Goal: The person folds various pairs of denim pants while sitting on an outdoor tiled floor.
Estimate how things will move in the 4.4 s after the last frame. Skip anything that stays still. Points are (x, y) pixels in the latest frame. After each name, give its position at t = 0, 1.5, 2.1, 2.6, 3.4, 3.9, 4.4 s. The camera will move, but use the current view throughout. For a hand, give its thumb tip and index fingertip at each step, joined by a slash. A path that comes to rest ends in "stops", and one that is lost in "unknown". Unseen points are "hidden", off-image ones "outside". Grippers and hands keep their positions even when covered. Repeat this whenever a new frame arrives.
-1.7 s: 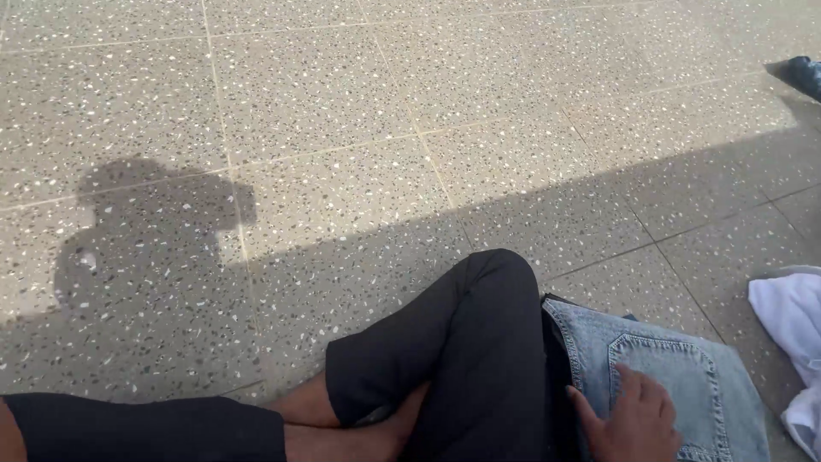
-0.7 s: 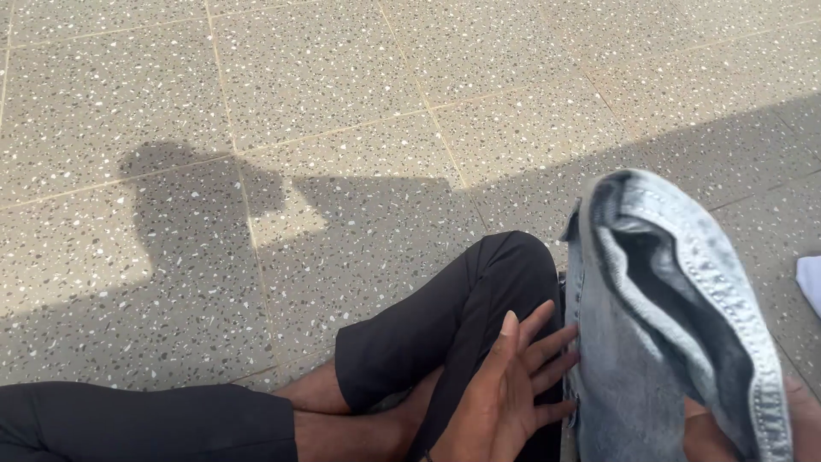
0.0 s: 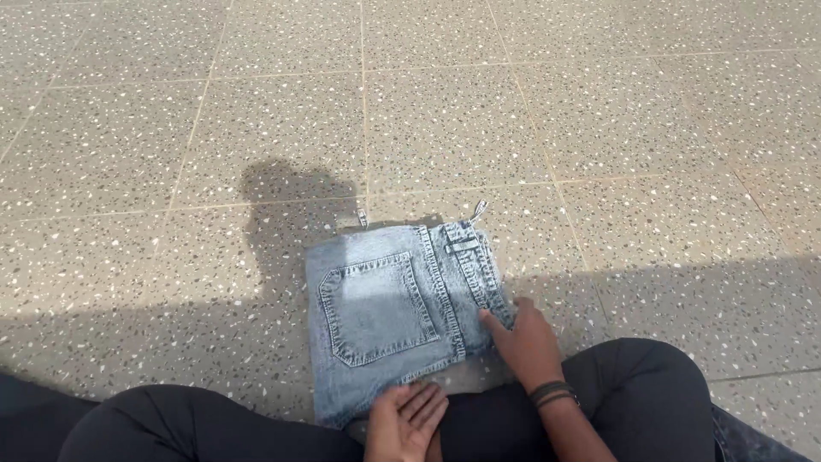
light blue acid-wash jeans: (400, 314) (328, 301) (330, 294) (331, 292) (397, 258) stops
left hand: (402, 388)/(419, 388) (162, 278)/(153, 263) (232, 299)/(193, 271) (246, 307)/(203, 265) (361, 271)/(315, 235) (359, 263)/(309, 233) (357, 262)/(308, 232)
right hand: (482, 315)/(518, 305) (420, 331)/(462, 258) (352, 331)/(387, 285) (432, 255)/(444, 253) (349, 287)/(365, 240) (443, 276)/(454, 225) (567, 247)/(582, 207)

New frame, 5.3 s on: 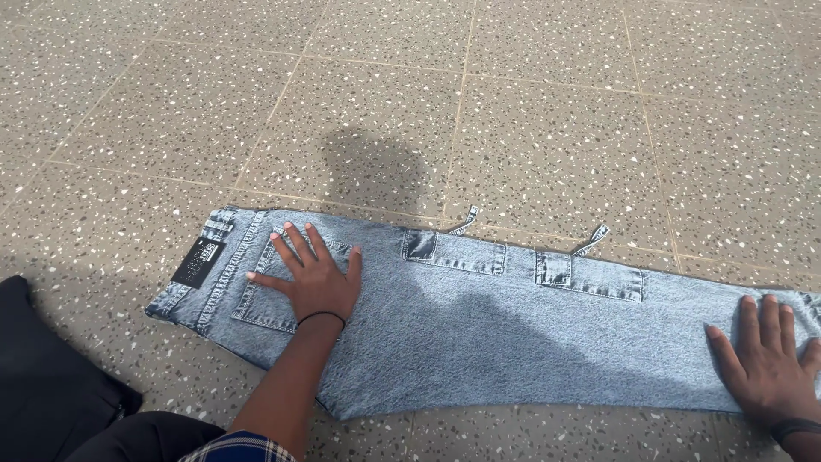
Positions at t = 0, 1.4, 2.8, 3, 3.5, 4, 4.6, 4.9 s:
light blue acid-wash jeans: (462, 321) (462, 321) (462, 321) (463, 297) (515, 344) (436, 322) stops
left hand: (359, 249)/(307, 225) (276, 239)/(212, 237) (303, 223)/(259, 201) (314, 233)/(260, 209) (346, 297)/(326, 284) (482, 316)/(465, 314) (486, 313)/(475, 300) (491, 309)/(482, 286)
right hand: (716, 335)/(757, 298) (658, 288)/(713, 273) (772, 338)/outside (807, 368)/outside outside (558, 345)/(576, 320) (562, 296)/(631, 267) (568, 289)/(634, 265)

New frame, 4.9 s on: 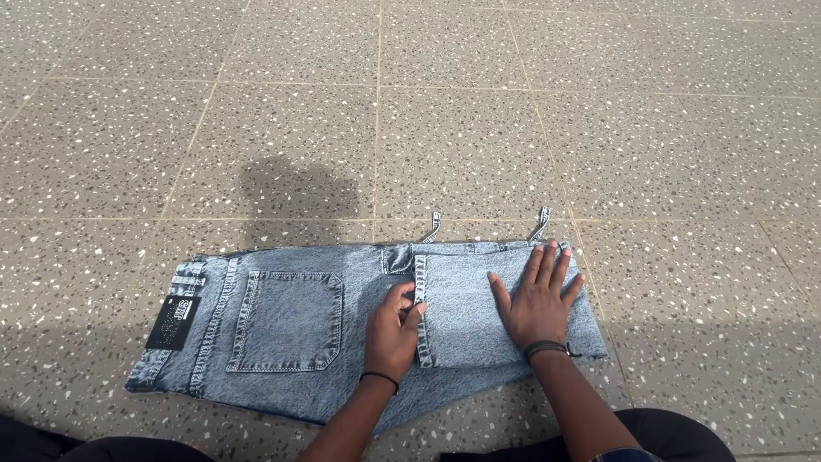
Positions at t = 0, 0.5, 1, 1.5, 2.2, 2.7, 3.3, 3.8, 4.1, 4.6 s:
light blue acid-wash jeans: (372, 325) (373, 321) (400, 327) (466, 339) (398, 319) stops
left hand: (425, 308)/(414, 288) (465, 351)/(436, 290) (322, 323)/(316, 294) (307, 259)/(310, 273) (324, 271)/(321, 262) (317, 246)/(328, 249) (349, 267)/(310, 227) (392, 299)/(363, 241) (403, 308)/(360, 247) (308, 353)/(311, 304)
right hand: (492, 278)/(544, 247) (513, 279)/(582, 250) (606, 280)/(614, 276) (576, 247)/(602, 243) (411, 394)/(451, 331) (410, 403)/(430, 332) (436, 391)/(434, 332) (364, 303)/(398, 259) (402, 322)/(443, 277) (473, 423)/(484, 372)

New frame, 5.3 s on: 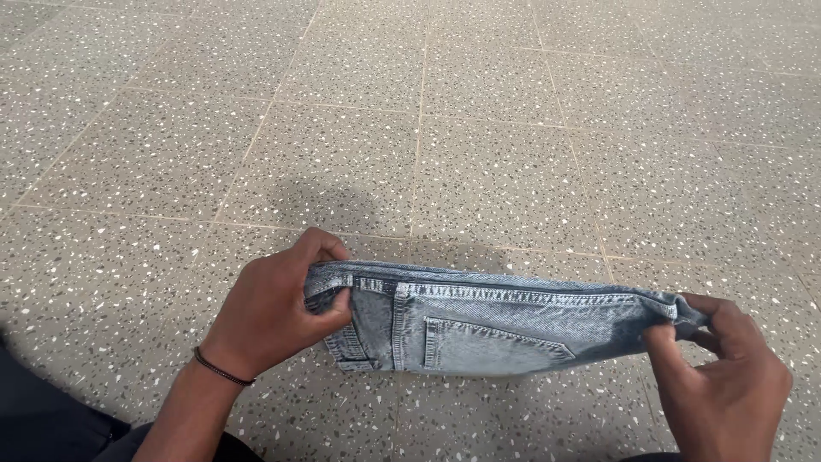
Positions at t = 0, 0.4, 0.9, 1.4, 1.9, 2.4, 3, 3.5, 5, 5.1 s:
light blue acid-wash jeans: (494, 321) (446, 358) (446, 339) (439, 335) (438, 337) (435, 334) stops
left hand: (349, 294)/(342, 251) (330, 274)/(308, 269) (367, 311)/(350, 316) (348, 306)/(332, 309) (347, 294)/(329, 282) (359, 356)/(321, 279) (344, 382)/(317, 288) (437, 331)/(419, 296) (423, 333)/(400, 281) (426, 330)/(401, 281)
right hand: (651, 321)/(667, 300) (548, 291)/(575, 271) (461, 432)/(451, 355) (435, 421)/(411, 366) (420, 406)/(410, 355) (423, 408)/(405, 357) (394, 423)/(414, 356) (426, 394)/(422, 360) (390, 326)/(405, 286) (386, 316)/(404, 279)

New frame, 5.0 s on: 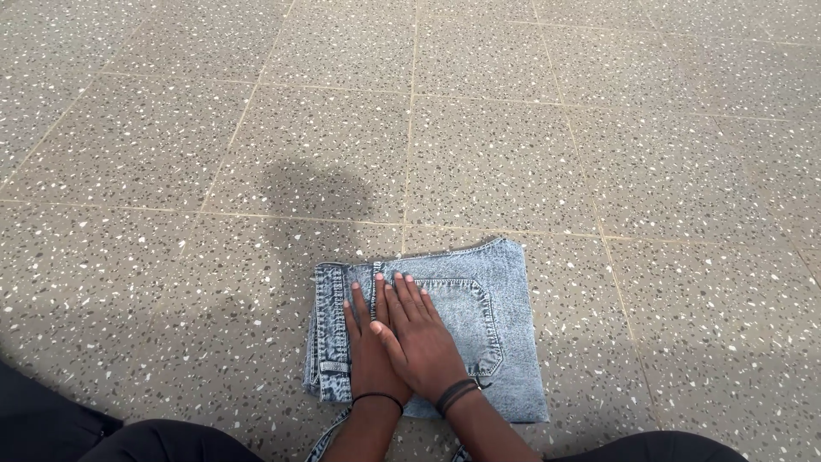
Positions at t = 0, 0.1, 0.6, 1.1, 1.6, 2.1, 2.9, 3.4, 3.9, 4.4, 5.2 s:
left hand: (416, 332)/(391, 279) (420, 328)/(392, 278) (424, 324)/(384, 282) (423, 323)/(381, 282) (423, 319)/(372, 278) (439, 322)/(405, 281) (439, 325)/(421, 277) (439, 323)/(417, 276) (439, 325)/(416, 277) (434, 305)/(393, 260) (436, 321)/(394, 260)
right hand: (382, 326)/(397, 283) (378, 315)/(396, 276) (468, 288)/(505, 257) (441, 333)/(490, 298) (444, 338)/(490, 305) (443, 339)/(489, 308) (444, 341)/(488, 309) (444, 341)/(488, 308) (435, 356)/(486, 309) stops

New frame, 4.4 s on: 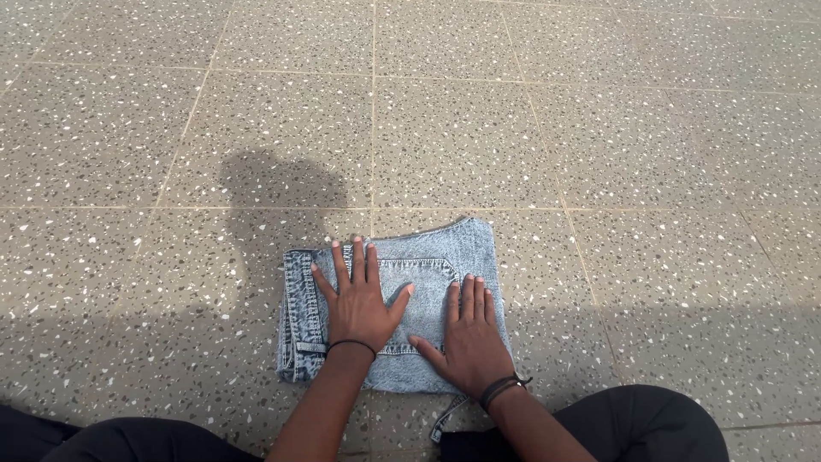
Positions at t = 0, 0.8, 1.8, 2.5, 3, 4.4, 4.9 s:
light blue acid-wash jeans: (395, 311) (395, 311) (395, 310) (429, 344) (420, 334) (420, 314) (420, 314)
left hand: (409, 286)/(365, 243) (412, 302)/(367, 244) (316, 336)/(317, 304) (310, 259)/(296, 239) (336, 312)/(307, 306) (403, 323)/(368, 263) (408, 421)/(380, 329)
right hand: (412, 334)/(460, 281) (413, 332)/(460, 281) (499, 379)/(482, 322) (571, 258)/(583, 238) (494, 325)/(524, 290) (411, 296)/(441, 254) (446, 354)/(501, 305)

